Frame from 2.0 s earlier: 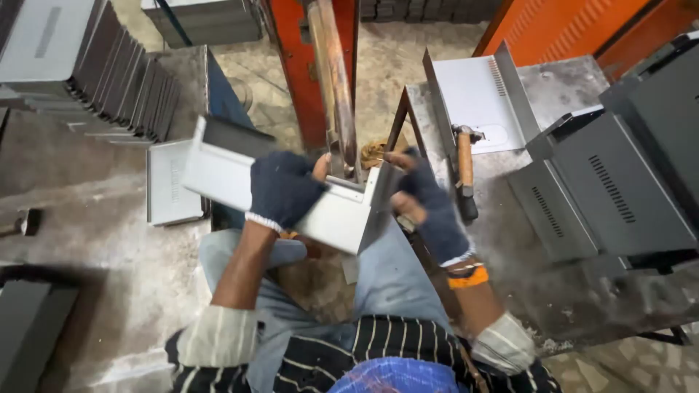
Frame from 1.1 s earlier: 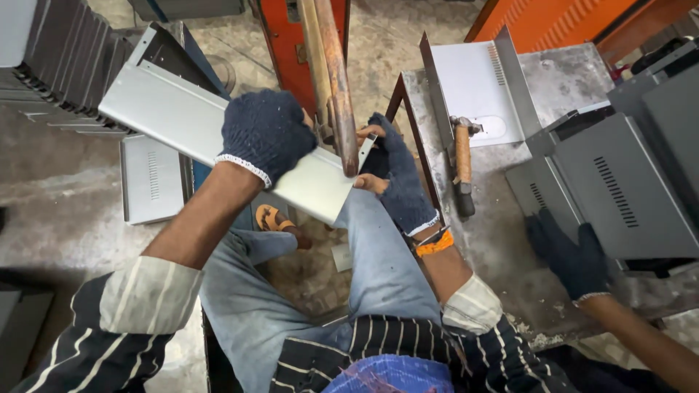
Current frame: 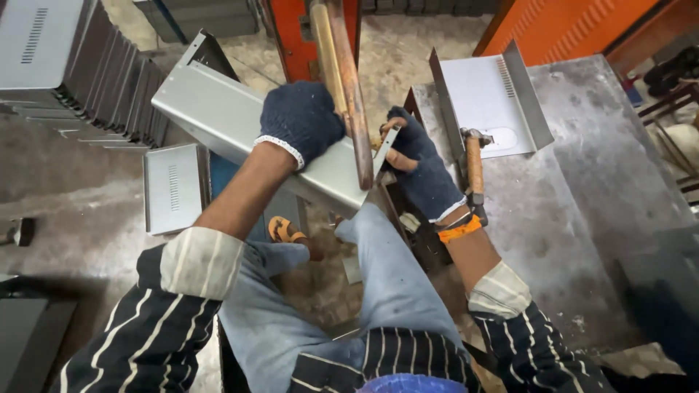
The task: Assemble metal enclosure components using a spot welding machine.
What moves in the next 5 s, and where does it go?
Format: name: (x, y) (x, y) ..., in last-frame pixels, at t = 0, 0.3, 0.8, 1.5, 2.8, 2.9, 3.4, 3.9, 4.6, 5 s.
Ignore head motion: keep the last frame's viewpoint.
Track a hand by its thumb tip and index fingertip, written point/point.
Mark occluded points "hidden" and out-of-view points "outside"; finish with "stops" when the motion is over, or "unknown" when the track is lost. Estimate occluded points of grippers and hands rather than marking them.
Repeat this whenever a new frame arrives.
grey metal enclosure with vented ends: (257, 136) (260, 135) (261, 143) (269, 234) (630, 186) stops
long metal file with black handle: (467, 186) (467, 186) (467, 186) (467, 186) (467, 186) (467, 186) (466, 163) (436, 189) (388, 202) (382, 210)
wooden-handled ball-peen hammer: (474, 162) (474, 162) (474, 162) (474, 162) (474, 162) (485, 144) (505, 169) stops
left hand: (337, 117)/(323, 113) (336, 125)/(324, 122) (336, 138)/(325, 137) (374, 218)/(358, 232) (475, 201)/(475, 200) (466, 201)/(468, 201) (386, 225)/(390, 227) (327, 146)/(340, 136) (348, 121)/(350, 102) (343, 112)/(365, 108)
right hand: (385, 155)/(390, 118) (382, 152)/(386, 121) (380, 179)/(392, 134) (450, 263)/(439, 191) (486, 168)/(515, 140) (487, 168)/(492, 145) (467, 183)/(474, 177) (437, 261)/(440, 225) (403, 289)/(408, 239) (392, 236)/(368, 252)

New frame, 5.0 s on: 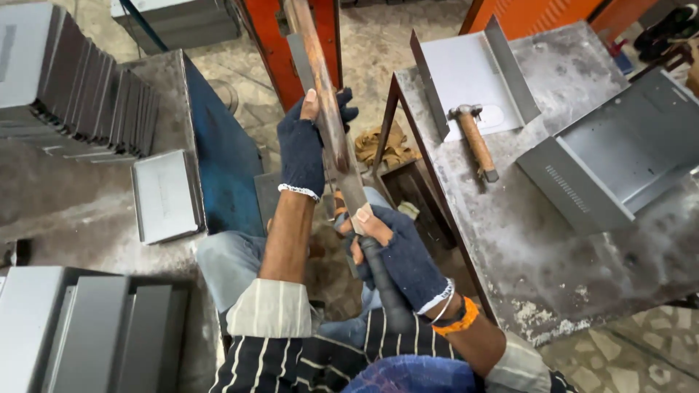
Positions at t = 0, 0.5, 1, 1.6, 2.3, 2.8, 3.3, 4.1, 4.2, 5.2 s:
long metal file with black handle: (349, 191) (354, 204) (355, 179) (344, 184) (352, 231) (397, 165) (461, 143) (428, 192) stops
bent grey enclosure body with keyholes: (27, 327) (27, 327) (27, 327) (27, 327) (27, 327) (27, 327) (27, 327) (27, 327) outside hidden
left hand: (309, 98)/(332, 93) (320, 97)/(339, 97) (314, 87)/(332, 85) (303, 85)/(325, 81) (323, 142)/(339, 134) (289, 111)/(292, 97) (391, 215)/(391, 214) (118, 285)/(16, 277) (72, 335)/outside (144, 317)/(108, 281)
right hand: (363, 217)/(343, 236) (366, 216)/(350, 236) (370, 200)/(351, 223) (360, 204)/(347, 227) (379, 268)/(363, 289) (409, 191)/(392, 206) (454, 162)/(459, 166) (282, 287)/(271, 262) (284, 298)/(272, 278) (124, 271)/(59, 247)

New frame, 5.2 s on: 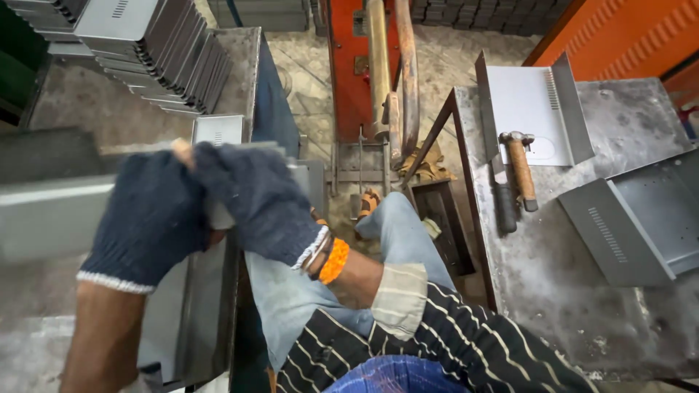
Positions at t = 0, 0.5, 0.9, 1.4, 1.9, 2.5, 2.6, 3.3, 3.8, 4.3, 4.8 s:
bent grey enclosure body with keyholes: (98, 202) (344, 71) (580, 99) (438, 112) (449, 125) (438, 118) (440, 113) (441, 117) (435, 113) (435, 94) (459, 57)
small vented grey end panel: (217, 130) (217, 130) (217, 130) (217, 130) (214, 155) (305, 192) (318, 226) (329, 186) (342, 168) (347, 149) (368, 95)
left hand: (214, 232)/(198, 190) (355, 134)/(304, 89) (504, 181)/(491, 160) (408, 202)/(407, 193) (241, 145)/(232, 131) (303, 212)/(314, 212) (318, 235)/(345, 242) (319, 192)/(338, 208) (332, 164)/(355, 163) (393, 219)/(341, 159) (404, 175)/(359, 109)
right hand: (215, 184)/(177, 147) (330, 140)/(359, 106) (533, 178)/(513, 165) (419, 211)/(425, 192) (411, 220)/(419, 194) (410, 222)/(420, 194) (411, 219)/(420, 192) (414, 219)/(419, 192) (415, 214)/(419, 187) (416, 194)/(422, 173) (438, 138)/(430, 131)

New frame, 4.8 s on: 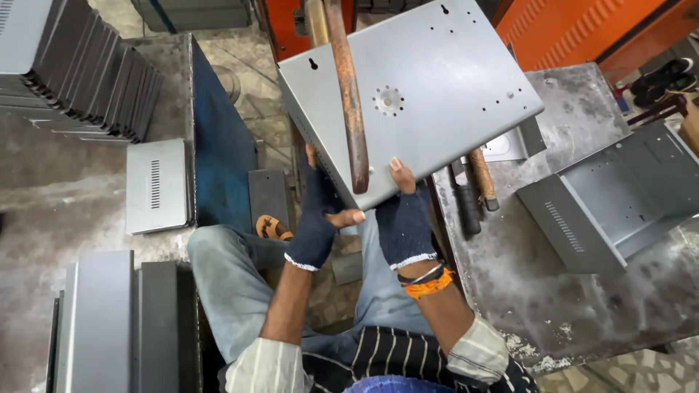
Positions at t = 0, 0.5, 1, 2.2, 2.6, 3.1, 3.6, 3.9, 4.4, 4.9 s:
bent grey enclosure body with keyholes: (410, 98) (416, 97) (410, 116) (409, 109) (396, 107) (383, 112) (397, 116) (403, 113) stops
small vented grey end panel: (311, 142) (312, 144) hidden (392, 214) (357, 214) (371, 223) (393, 218) (397, 210) stops
left hand: (365, 217)/(307, 143) (363, 217)/(311, 145) (322, 197)/(276, 155) (315, 189)/(316, 161) (441, 267)/(461, 234) (267, 210)/(261, 189) (315, 197)/(318, 162) (320, 186)/(329, 166) stops
right hand: (397, 168)/(388, 157) (398, 170)/(389, 158) (428, 195)/(420, 178) (474, 160)/(458, 157) (451, 169)/(438, 164) (449, 162)/(430, 150) (472, 149)/(458, 145) (473, 151)/(458, 147) (477, 155)/(460, 151) (477, 151)/(462, 145)

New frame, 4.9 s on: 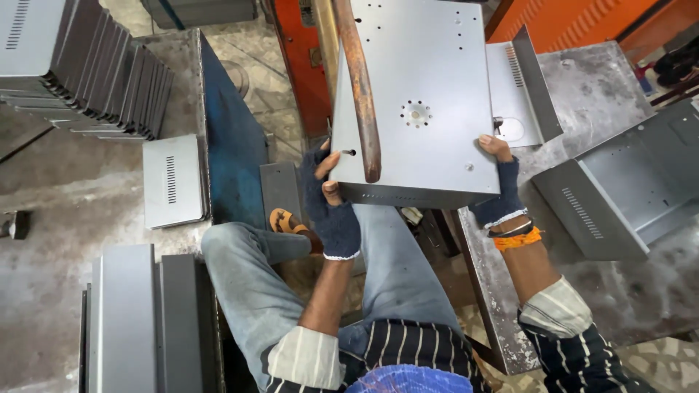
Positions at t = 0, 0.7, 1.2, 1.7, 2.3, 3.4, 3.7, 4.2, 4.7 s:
bent grey enclosure body with keyholes: (415, 100) (420, 95) (425, 85) (423, 81) (405, 82) (336, 102) (351, 88) (416, 193) (475, 142)
small vented grey end panel: (413, 198) (414, 193) (418, 189) (438, 178) (414, 184) (330, 205) (350, 195) (356, 198) (374, 187)
left hand: (328, 181)/(338, 154) (321, 176)/(335, 153) (329, 180)/(340, 162) (391, 181)/(358, 143) (354, 196)/(322, 159) (272, 206)/(273, 205) (278, 194)/(280, 196) (358, 158)/(324, 134) (383, 192)/(359, 138)
right hand: (490, 139)/(475, 134) (495, 141)/(485, 135) (495, 136)/(471, 128) (505, 103)/(475, 100) (484, 117)/(468, 117) (412, 148)/(402, 135) (424, 141)/(417, 133) (429, 152)/(437, 125) (407, 128)/(431, 144)

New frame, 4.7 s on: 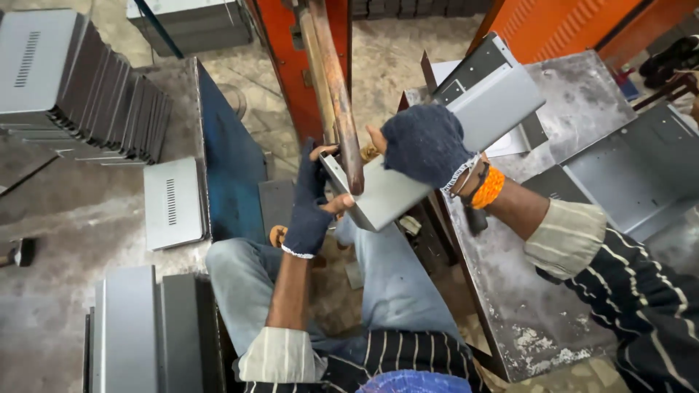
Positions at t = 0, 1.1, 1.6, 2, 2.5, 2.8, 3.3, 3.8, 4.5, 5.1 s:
bent grey enclosure body with keyholes: (437, 147) (446, 151) (424, 123) (424, 124) (404, 206) (381, 249) (238, 170) (235, 168) (238, 171) (250, 156)
small vented grey end panel: (347, 194) (355, 206) (336, 180) (338, 184) (328, 245) hidden hidden hidden hidden hidden
left hand: (355, 198)/(331, 149) (357, 210)/(331, 165) (334, 170)/(309, 136) (288, 161)/(313, 141) (265, 216)/(287, 203) (280, 223)/(292, 242) (313, 146)/(292, 159) (298, 144)/(279, 159) (302, 150)/(288, 153) (309, 130)/(296, 129)
right hand: (374, 138)/(398, 151) (389, 158)/(403, 154) (366, 123)/(381, 128) (367, 134)/(381, 132) (373, 178)/(398, 202) (431, 213)/(420, 216) (361, 214)/(371, 150) (351, 206)/(362, 153) (355, 201)/(367, 151) (370, 153)/(368, 120)

